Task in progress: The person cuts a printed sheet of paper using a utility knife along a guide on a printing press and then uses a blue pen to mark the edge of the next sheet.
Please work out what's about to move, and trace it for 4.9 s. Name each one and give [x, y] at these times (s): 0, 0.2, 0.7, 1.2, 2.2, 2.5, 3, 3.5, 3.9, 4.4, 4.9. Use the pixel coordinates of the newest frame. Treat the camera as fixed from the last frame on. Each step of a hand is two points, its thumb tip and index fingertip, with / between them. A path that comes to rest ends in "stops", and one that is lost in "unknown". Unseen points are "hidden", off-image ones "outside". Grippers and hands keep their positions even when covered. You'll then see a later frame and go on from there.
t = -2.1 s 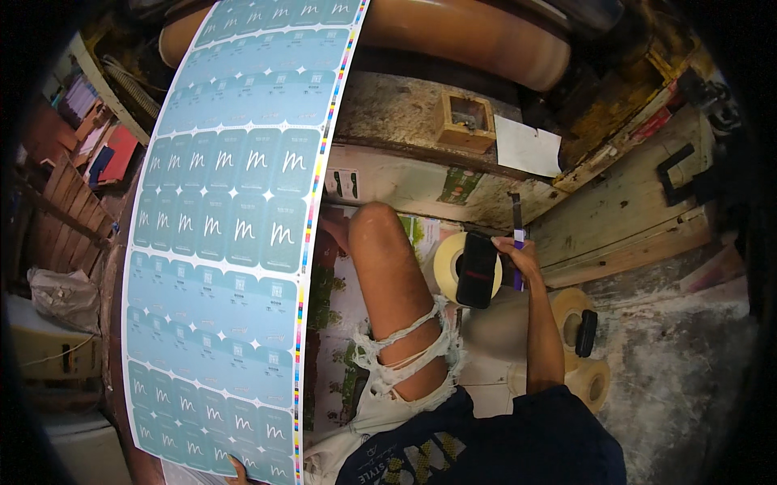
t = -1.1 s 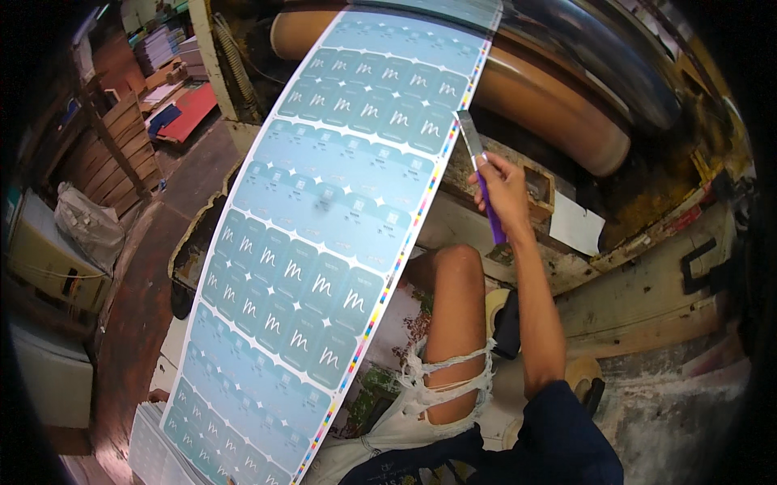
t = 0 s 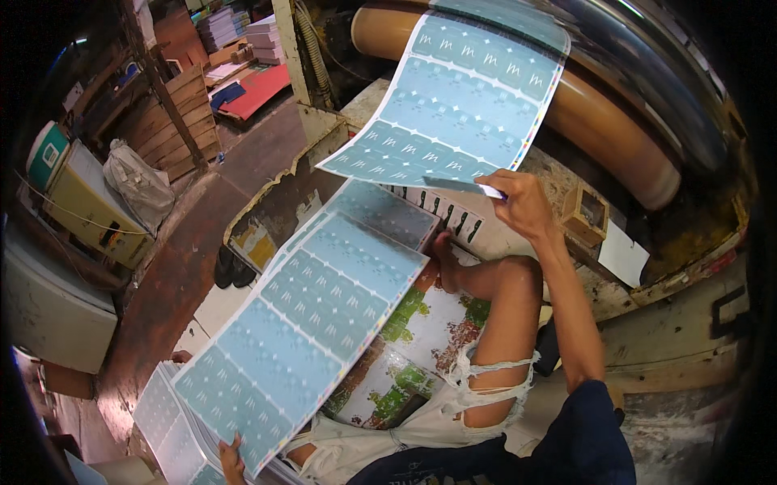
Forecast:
purple-handled utility knife: [476, 188] [424, 255] [433, 262] [458, 287] [580, 303] [543, 395] [585, 343] [604, 254] [533, 175] [510, 144] [521, 89]
teal printed label sheet: [297, 327] [287, 326] [307, 313] [322, 268] stops
teal printed label sheet: [455, 103] [424, 143] [429, 164] [447, 158] [439, 169] [353, 293] [396, 220] [439, 167] [441, 170] [435, 163] [379, 218]
teal printed label sheet: hidden hidden hidden hidden hidden [450, 120] [465, 99] [468, 97] [468, 94] [480, 80] [503, 36]
left hand: [234, 434]/[230, 430] [260, 395]/[255, 389] [326, 380]/[277, 360] [350, 227]/[356, 227] [308, 323]/[294, 319] [238, 419]/[232, 411] [232, 409]/[224, 404] [251, 400]/[233, 408] [264, 403]/[247, 409] [273, 402]/[255, 410] [256, 409]/[245, 407]
right hand: [498, 198]/[479, 180] [447, 258]/[427, 244] [456, 261]/[443, 242] [470, 288]/[456, 257] [579, 309]/[582, 299] [538, 402]/[545, 389] [582, 352]/[586, 341] [602, 256]/[604, 248] [536, 159]/[520, 171] [525, 155]/[514, 133] [531, 99]/[518, 85]

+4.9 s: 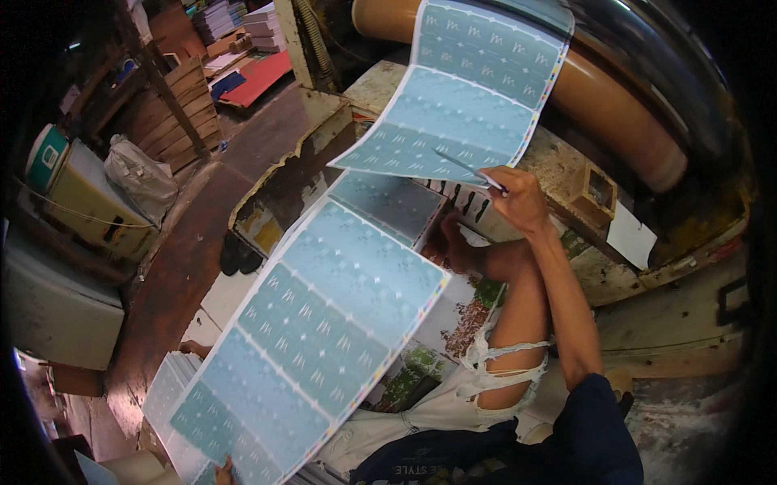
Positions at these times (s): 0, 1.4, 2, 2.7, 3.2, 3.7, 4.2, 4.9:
purple-handled utility knife: [483, 177] [447, 404] [528, 410] [489, 253] [469, 238] [464, 237] [455, 293] [430, 344]
teal printed label sheet: [310, 333] hidden hidden hidden hidden [418, 247] hidden hidden
teal printed label sheet: [467, 97] [342, 289] [330, 302] [305, 311] [299, 322] [295, 321] [294, 321] [304, 317]
teal printed label sheet: hidden hidden hidden [436, 123] [429, 166] [458, 192] [465, 225] [443, 192]
left hand: [232, 452]/[224, 447] [272, 426]/[266, 413] [261, 433]/[256, 423] [246, 449]/[228, 439] [242, 462]/[239, 455] [232, 446]/[230, 443] [262, 392]/[241, 384] [332, 311]/[331, 294]
right hand: [495, 190]/[479, 173] [429, 408]/[426, 405] [516, 397]/[522, 397] [497, 237]/[488, 235] [477, 237]/[468, 214] [486, 242]/[470, 227] [474, 296]/[471, 288] [447, 343]/[439, 311]

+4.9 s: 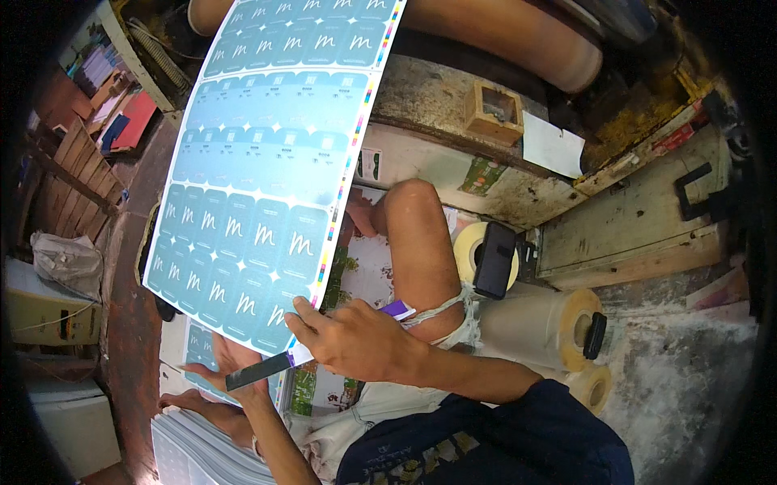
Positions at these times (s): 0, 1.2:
purple-handled utility knife: [303, 353] [568, 214]
teal printed label sheet: [273, 158] [290, 143]
left hand: [221, 337]/[224, 313] [240, 337]/[234, 333]
right hand: [327, 343]/[299, 311] [556, 187]/[553, 200]

